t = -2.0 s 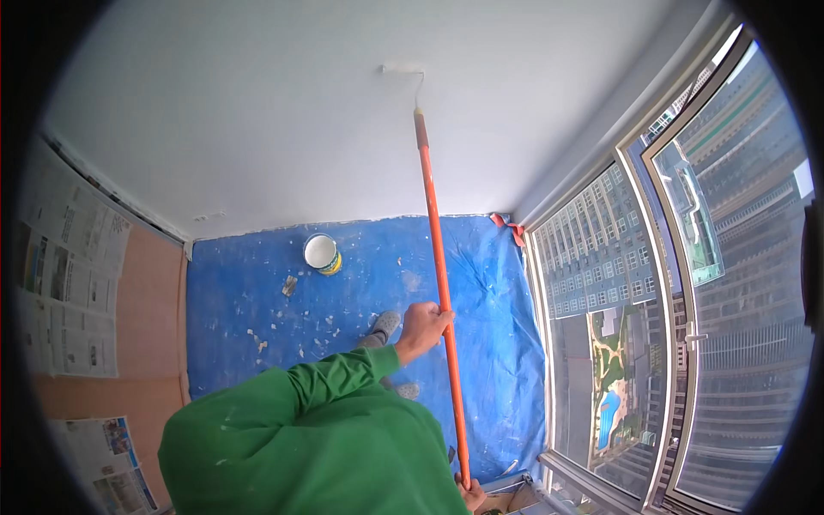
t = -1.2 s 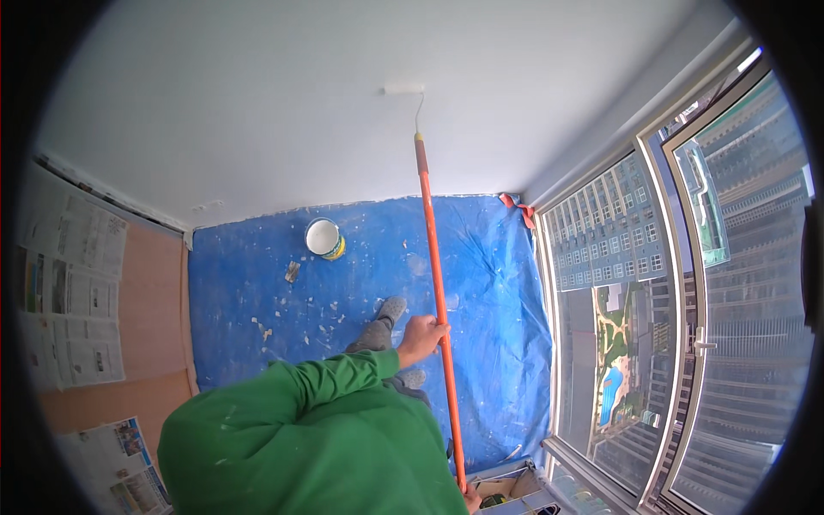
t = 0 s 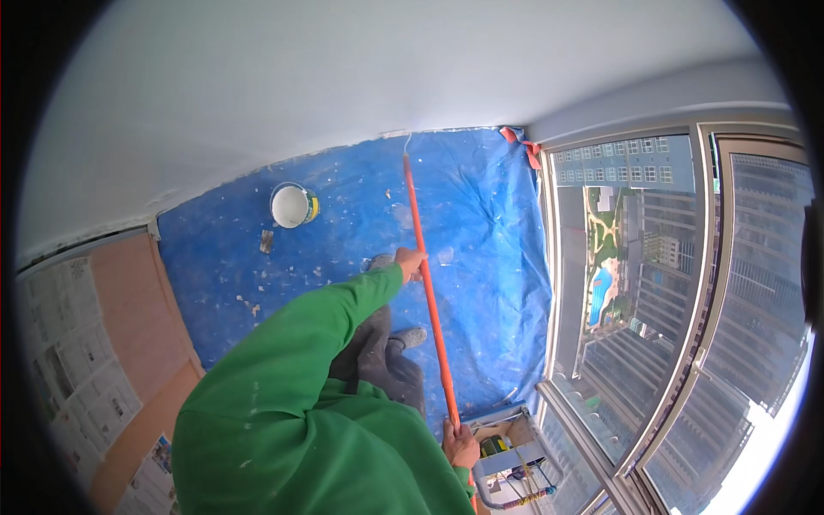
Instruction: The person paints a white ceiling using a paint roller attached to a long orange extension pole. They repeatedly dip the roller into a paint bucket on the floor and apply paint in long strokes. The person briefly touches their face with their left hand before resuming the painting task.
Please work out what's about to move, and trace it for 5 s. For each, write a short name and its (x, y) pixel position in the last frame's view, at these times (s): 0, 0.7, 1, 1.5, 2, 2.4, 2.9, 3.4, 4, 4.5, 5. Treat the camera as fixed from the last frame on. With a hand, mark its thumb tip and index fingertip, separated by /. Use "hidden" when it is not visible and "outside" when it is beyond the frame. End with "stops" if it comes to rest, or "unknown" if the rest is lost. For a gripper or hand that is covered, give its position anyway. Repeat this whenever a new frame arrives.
paint roller on orange extension pole: (429, 290) (451, 295) (470, 298) (524, 291) (515, 289) (473, 311) (405, 370) (370, 346) (354, 344) (353, 360) (360, 377)
left hand: (428, 255)/(425, 260) (473, 335)/(462, 342) (484, 360)/(475, 363) (532, 403)/(519, 392) (525, 353)/(517, 355) (485, 346)/(479, 347) (399, 342)/(399, 347) (355, 291)/(357, 294) (344, 292)/(345, 294) (337, 296)/(338, 299) (336, 302)/(335, 304)
right hand: (447, 423)/(455, 433) (469, 461)/(481, 456) (481, 451)/(484, 448) (485, 432)/(488, 432) (499, 434)/(504, 430) (502, 443)/(507, 436) (503, 464)/(514, 466) (447, 458)/(461, 459) (402, 442)/(413, 440) (394, 462)/(404, 459) (396, 471)/(407, 468)

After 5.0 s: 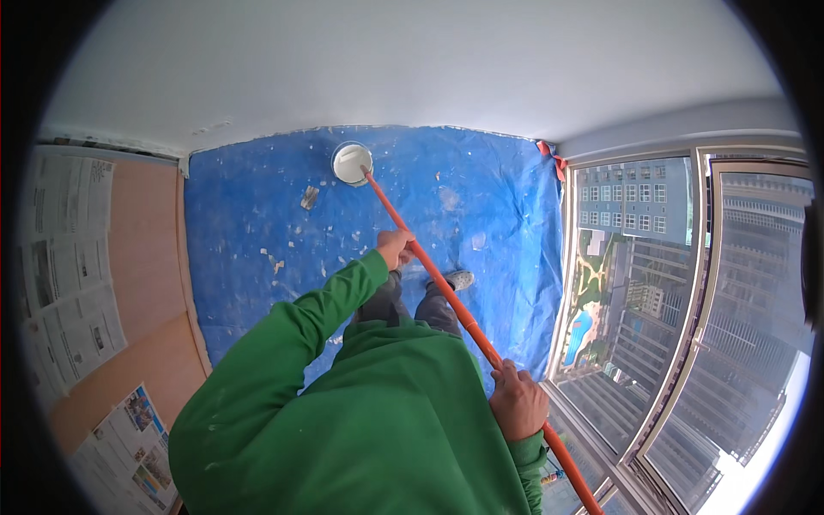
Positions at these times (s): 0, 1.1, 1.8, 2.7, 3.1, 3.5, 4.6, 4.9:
paint roller on orange extension pole: (448, 294) (437, 299) (503, 314) (628, 282) (587, 285) (562, 289) (548, 283) (559, 283)
left hand: (414, 237)/(411, 239) (419, 260)/(414, 261) (515, 347)/(510, 343) (641, 284)/(635, 280) (598, 275)/(591, 273) (565, 263)/(558, 262) (545, 259)/(538, 261) (569, 273)/(562, 274)
right hand: (497, 374)/(506, 371) (509, 416)/(504, 420) (510, 451)/(509, 452) (567, 417)/(557, 417) (554, 420)/(547, 422) (561, 418)/(555, 426) (561, 398)/(552, 406) (543, 420)/(537, 423)

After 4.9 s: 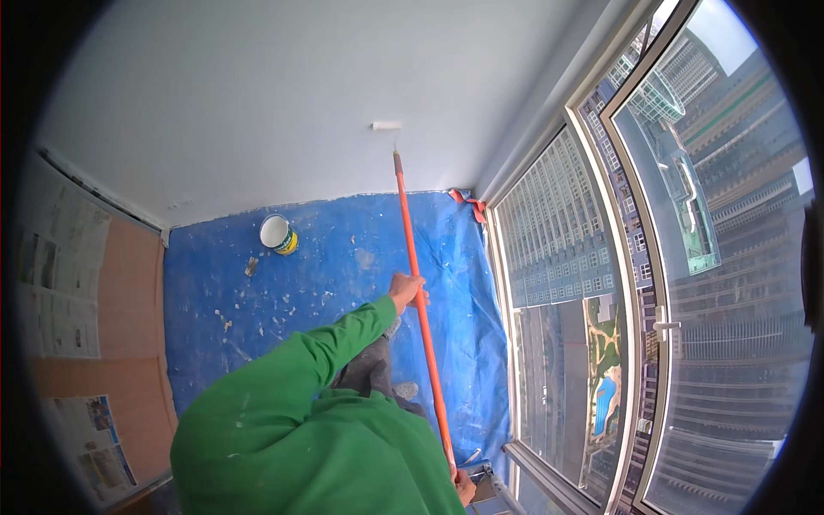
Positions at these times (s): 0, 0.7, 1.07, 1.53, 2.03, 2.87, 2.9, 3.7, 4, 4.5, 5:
paint roller on orange extension pole: (420, 296) (445, 217) (454, 227) (442, 275) (429, 291) (428, 288) (429, 288) (467, 248) (483, 213) (469, 216) (488, 159)
left hand: (424, 280)/(422, 286) (457, 224)/(455, 233) (462, 218)/(461, 226) (450, 282)/(449, 288) (434, 283)/(431, 288) (431, 270)/(427, 276) (432, 268)/(428, 275) (473, 257)/(472, 270) (494, 216)/(491, 230) (480, 237)/(479, 249) (502, 164)/(500, 175)
right hand: (450, 468)/(451, 474) (456, 440)/(453, 441) (462, 435)/(456, 441) (470, 462)/(469, 470) (464, 448)/(466, 460) (464, 428)/(466, 444) (466, 437)/(469, 452) (482, 459)/(488, 453) (483, 445)/(490, 439) (481, 442)/(484, 441) (478, 406)/(477, 411)

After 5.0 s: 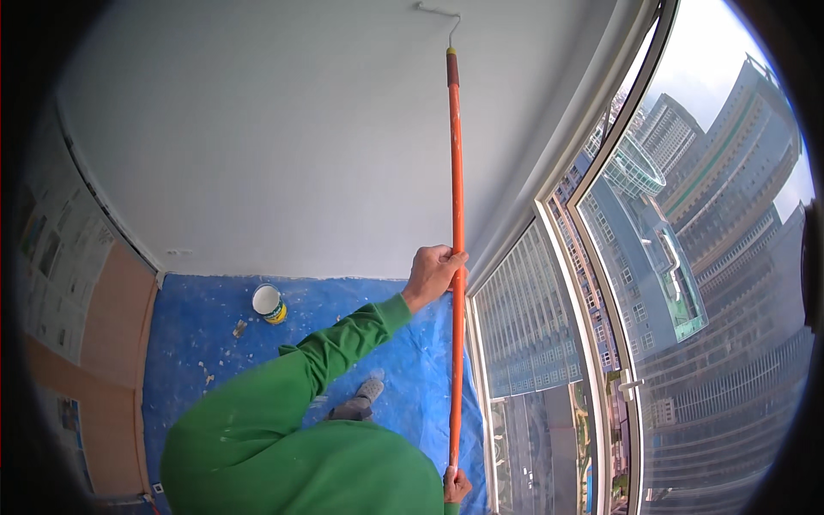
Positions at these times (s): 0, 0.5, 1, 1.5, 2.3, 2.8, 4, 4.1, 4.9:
paint roller on orange extension pole: (458, 251) (443, 317) (420, 367) (413, 378) (394, 359) (396, 374) (415, 263) (410, 279) (380, 373)
left hand: (465, 256)/(465, 264) (450, 328)/(448, 338) (423, 358)/(423, 365) (417, 379)/(416, 384) (398, 349)/(394, 358) (404, 378)/(400, 385) (416, 303)/(416, 317) (411, 328)/(411, 340) (387, 387)/(384, 392)
right hand: (449, 470)/(448, 475) (455, 502)/(457, 511) (453, 511)/outside (437, 456)/(444, 477) (415, 451)/(421, 467) outside (413, 478)/(411, 480) (411, 489)/(417, 488) outside

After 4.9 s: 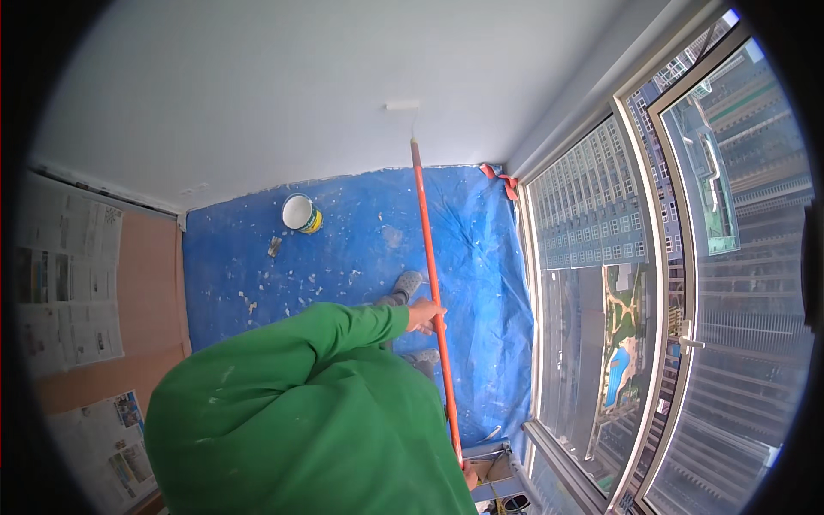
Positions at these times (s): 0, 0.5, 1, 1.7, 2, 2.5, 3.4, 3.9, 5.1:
paint roller on orange extension pole: (435, 294) (424, 282) (421, 282) (434, 298) (438, 246) (409, 260) (328, 325) (317, 307) (303, 308)
left hand: (445, 312)/(441, 316) (432, 271)/(425, 279) (431, 277)/(424, 280) (441, 322)/(437, 325) (445, 310)/(440, 310) (424, 354)/(421, 352) (346, 303)/(349, 304) (321, 264)/(323, 266) (312, 272)/(315, 274)
right hand: (450, 456)/(457, 466) (438, 411)/(450, 431) (441, 424)/(451, 440) (445, 456)/(453, 463) (446, 437)/(451, 445) (461, 441)/(467, 452) (429, 482)/(448, 490) (329, 402)/(339, 397) (314, 421)/(326, 412)

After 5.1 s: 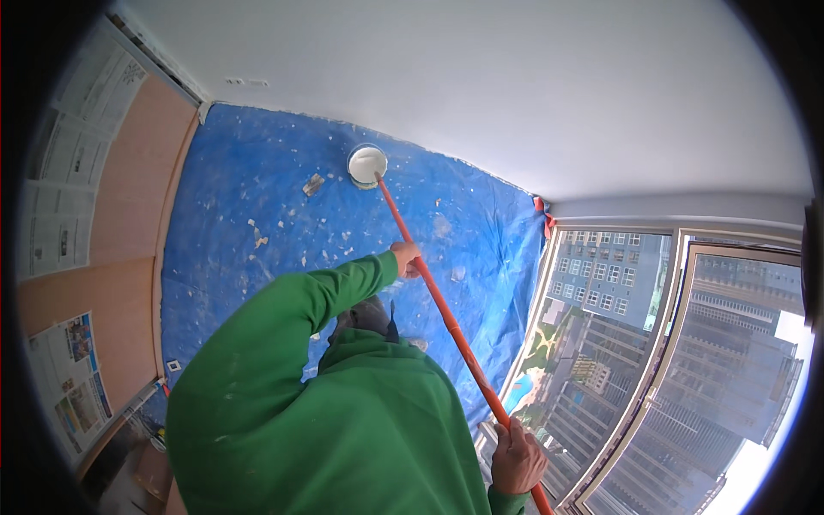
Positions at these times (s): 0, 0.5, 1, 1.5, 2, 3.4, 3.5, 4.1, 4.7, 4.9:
paint roller on orange extension pole: (443, 306) (431, 311) (426, 317) (438, 335) (507, 331) (743, 365) (729, 355) (717, 378) (768, 402) (756, 397)
left hand: (418, 255)/(417, 257) (417, 263)/(414, 266) (411, 266)/(408, 273) (436, 323)/(430, 321) (518, 420)/(514, 415) (774, 343)/(767, 334) (744, 349)/(734, 340) (737, 365)/(722, 367) unknown
right hand: (502, 430)/(516, 422) (485, 449)/(497, 444) (471, 452)/(484, 445) (483, 483)/(486, 481) (468, 489)/(470, 487) (587, 436)/(585, 423) (565, 440)/(563, 428) (560, 450)/(551, 439) (651, 444)/(648, 431) (629, 444)/(624, 433)

